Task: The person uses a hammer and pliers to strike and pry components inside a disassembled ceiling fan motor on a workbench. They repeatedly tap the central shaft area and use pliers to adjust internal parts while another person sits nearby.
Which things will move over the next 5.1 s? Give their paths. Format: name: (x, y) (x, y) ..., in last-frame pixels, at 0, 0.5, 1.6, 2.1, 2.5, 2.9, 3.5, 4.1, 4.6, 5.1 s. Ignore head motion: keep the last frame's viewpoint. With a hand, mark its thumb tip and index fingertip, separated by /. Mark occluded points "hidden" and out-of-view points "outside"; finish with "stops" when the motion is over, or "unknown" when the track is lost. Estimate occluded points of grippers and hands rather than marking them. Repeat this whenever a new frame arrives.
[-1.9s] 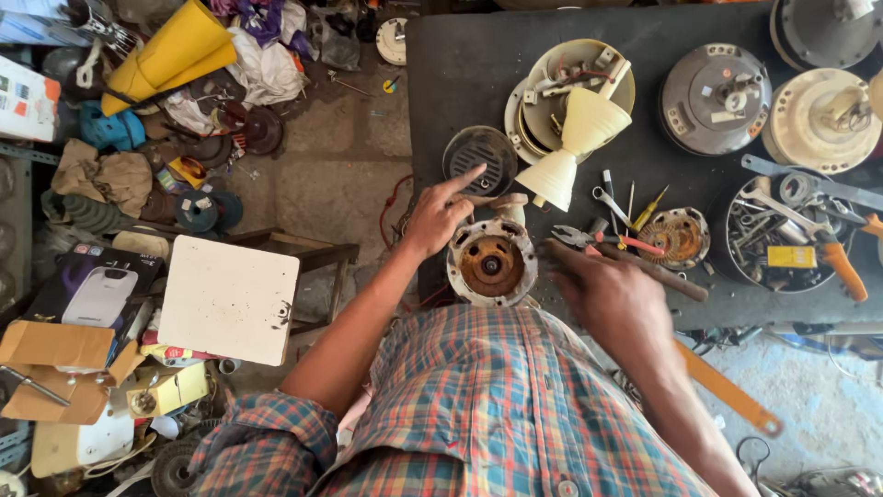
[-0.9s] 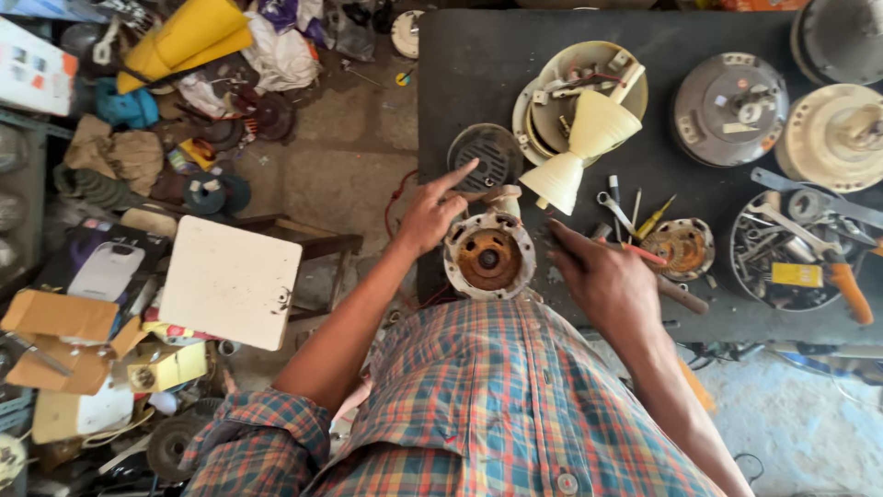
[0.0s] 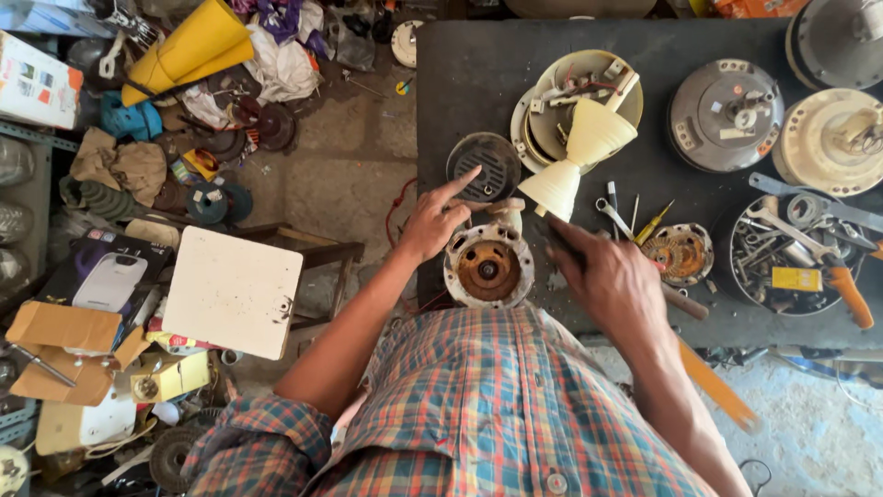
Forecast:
orange hacksaw blade: (693, 363) (692, 347) (711, 334) (696, 318) (703, 338) (655, 322) (682, 319) (704, 336) (680, 321) (669, 310)
left hand: (465, 209)/(476, 163) (467, 210)/(480, 163) (474, 204)/(482, 157) (472, 204)/(483, 156) (474, 206)/(485, 158) (475, 207)/(486, 159) (474, 204)/(484, 159) (478, 197)/(487, 149) (481, 200)/(489, 153) (477, 202)/(488, 157)
right hand: (544, 250)/(548, 223) (543, 246)/(544, 220) (541, 245)/(542, 222) (530, 240)/(532, 220) (557, 256)/(560, 227) (534, 262)/(538, 234) (533, 253)/(534, 229) (536, 259)/(543, 235) (522, 255)/(529, 230) (523, 254)/(523, 228)

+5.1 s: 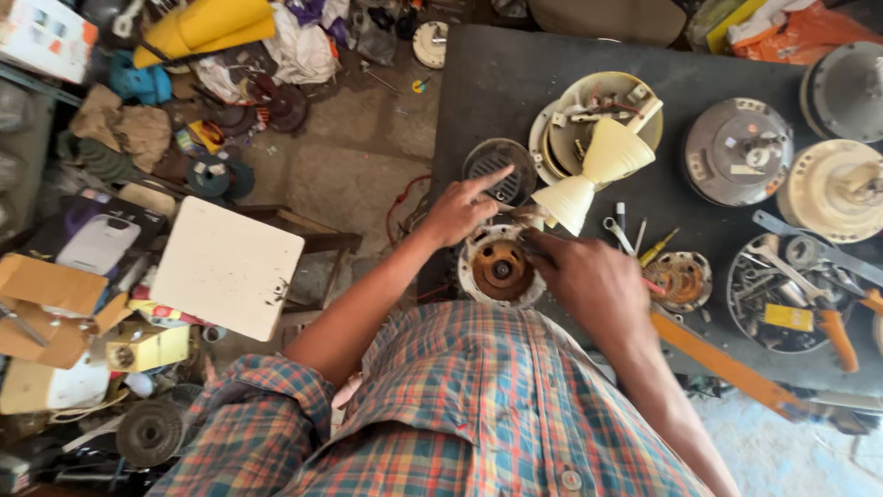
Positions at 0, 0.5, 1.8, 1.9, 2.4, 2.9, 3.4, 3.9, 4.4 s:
orange hacksaw blade: (676, 334) (661, 319) (661, 302) (671, 294) (662, 272) (646, 265) (698, 336) (691, 398) (700, 357)
left hand: (491, 209)/(507, 167) (493, 210)/(508, 168) (494, 196)/(515, 160) (494, 193)/(517, 159) (495, 190)/(517, 158) (493, 195)/(515, 165) (491, 195)/(508, 164) (461, 199)/(464, 170) (482, 217)/(455, 181)
right hand: (537, 264)/(538, 239) (533, 262)/(533, 236) (524, 256)/(526, 232) (525, 254)/(524, 231) (522, 262)/(513, 239) (529, 255)/(515, 228) (555, 255)/(555, 223) (562, 279)/(574, 241) (612, 267)/(604, 236)

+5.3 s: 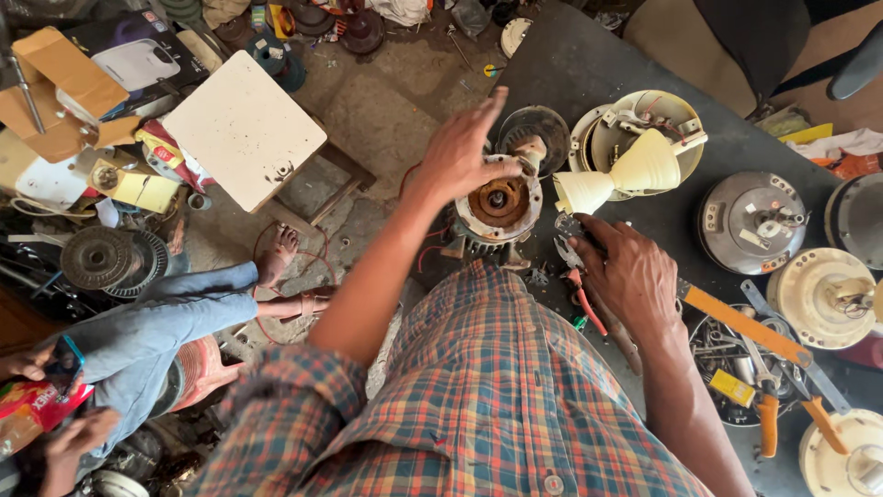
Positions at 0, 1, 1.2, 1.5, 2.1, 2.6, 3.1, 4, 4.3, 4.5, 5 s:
orange hacksaw blade: (706, 302) (599, 235) (623, 222) (596, 239) (585, 259) (588, 270) (598, 276) (577, 277) (572, 281) (583, 275) (594, 246)
open motor housing with rusty interior: (498, 200) (476, 210) (480, 208) (481, 207) (480, 206) (484, 206) (479, 209) (483, 207) (481, 206) (476, 209) (485, 206)
left hand: (522, 169)/(500, 84) (516, 183)/(499, 108) (517, 182)/(502, 110) (518, 184)/(503, 109) (521, 184)/(503, 108) (521, 183)/(498, 102) (518, 179)/(496, 99) (521, 180)/(492, 100) (519, 179)/(489, 100) (520, 178)/(490, 97) (522, 178)/(496, 98)
right hand: (574, 242)/(585, 221) (522, 246)/(515, 225) (524, 242)/(521, 224) (515, 242)/(512, 223) (519, 256)/(514, 235) (507, 249)/(504, 229) (510, 251)/(508, 229) (496, 252)/(493, 228) (499, 254)/(495, 232) (507, 246)/(506, 226) (488, 256)/(481, 236)

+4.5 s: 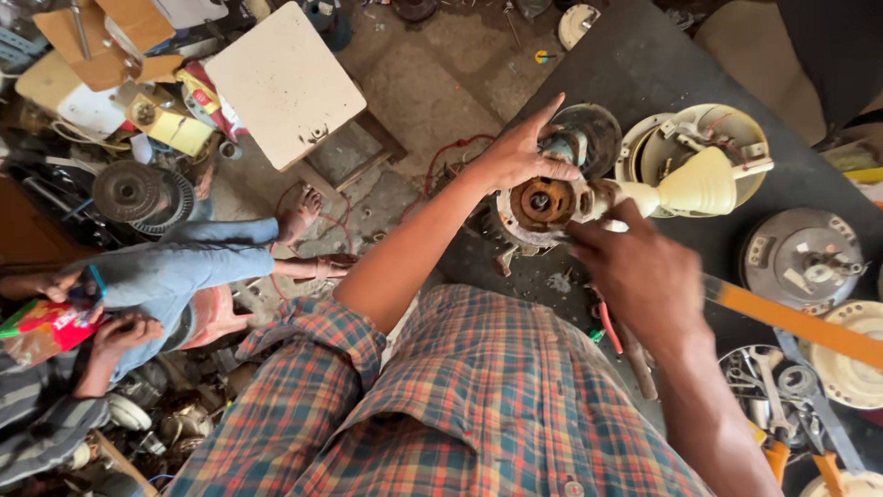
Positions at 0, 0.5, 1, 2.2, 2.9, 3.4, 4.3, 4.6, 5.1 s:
orange hacksaw blade: (738, 300) (724, 267) (766, 365) (648, 267) (648, 267) (648, 267) (648, 267) hidden hidden
yellow-handled screwdriver: (685, 297) (685, 297) (685, 297) (710, 259) (610, 187) (597, 200) (607, 197) (590, 206) (587, 202)
left hand: (580, 175)/(562, 85) (582, 176)/(569, 88) (577, 154)/(558, 83) (562, 153)/(534, 90) (568, 181)/(535, 92) (568, 183)/(536, 90) (562, 188)/(543, 93) stops
right hand: (563, 245)/(564, 224) (539, 251)/(533, 229) (622, 295)/(630, 267) (709, 258)/(722, 248) (675, 105)/(658, 126) (673, 115)/(655, 159) (714, 138)/(671, 175) (674, 136)/(661, 172) (649, 125)/(638, 159)

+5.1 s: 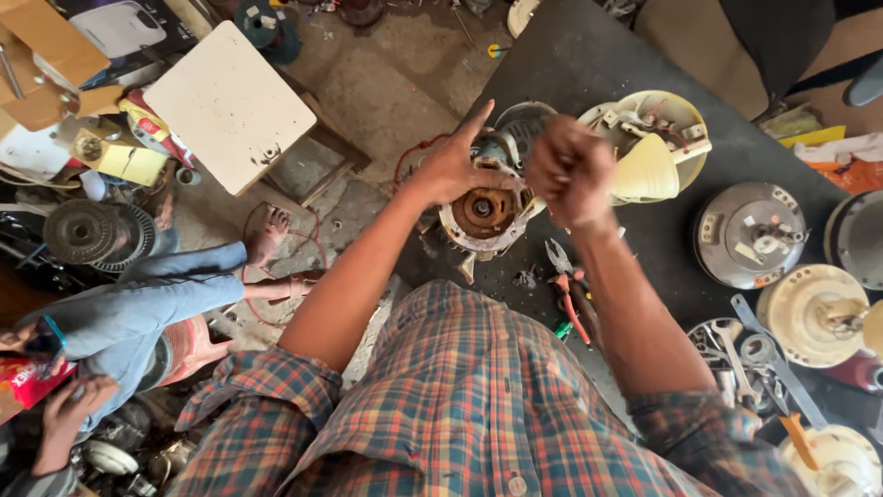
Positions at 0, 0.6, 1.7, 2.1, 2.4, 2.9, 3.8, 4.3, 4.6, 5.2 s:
right hand: (580, 126)/(575, 158) (575, 112)/(547, 125) (584, 121)/(553, 122) (602, 123)/(571, 138) (580, 119)/(555, 138) (561, 123)/(534, 139) (565, 123)/(539, 133) (559, 124)/(533, 137) (567, 119)/(541, 132) (585, 117)/(557, 130)

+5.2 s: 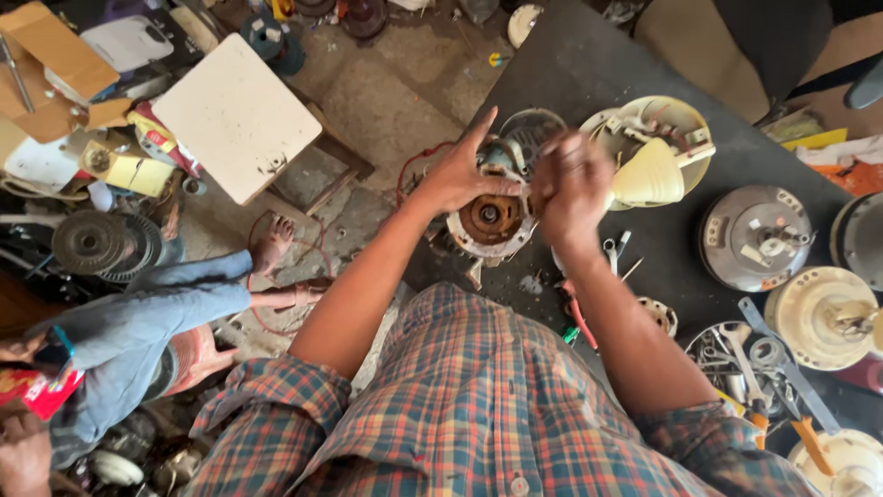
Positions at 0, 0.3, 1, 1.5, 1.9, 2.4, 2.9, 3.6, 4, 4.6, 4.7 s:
yellow-handled screwdriver: hidden (534, 205) hidden hidden (542, 229) (541, 217) (545, 218) (548, 213) (550, 210) (525, 219) (520, 220)
left hand: (520, 192)/(491, 100) (519, 193)/(490, 100) (519, 193)/(488, 106) (522, 187)/(477, 107) (495, 178)/(428, 134) (489, 175)/(424, 137) stops
right hand: (590, 125)/(562, 138) (549, 159)/(535, 168) (530, 228)/(528, 215) (557, 209)/(547, 203) (620, 154)/(596, 181) (617, 154)/(585, 184) (609, 152)/(585, 180) (608, 153)/(590, 185) (610, 154)/(594, 188) (602, 158)/(583, 193) (605, 169)/(582, 195)

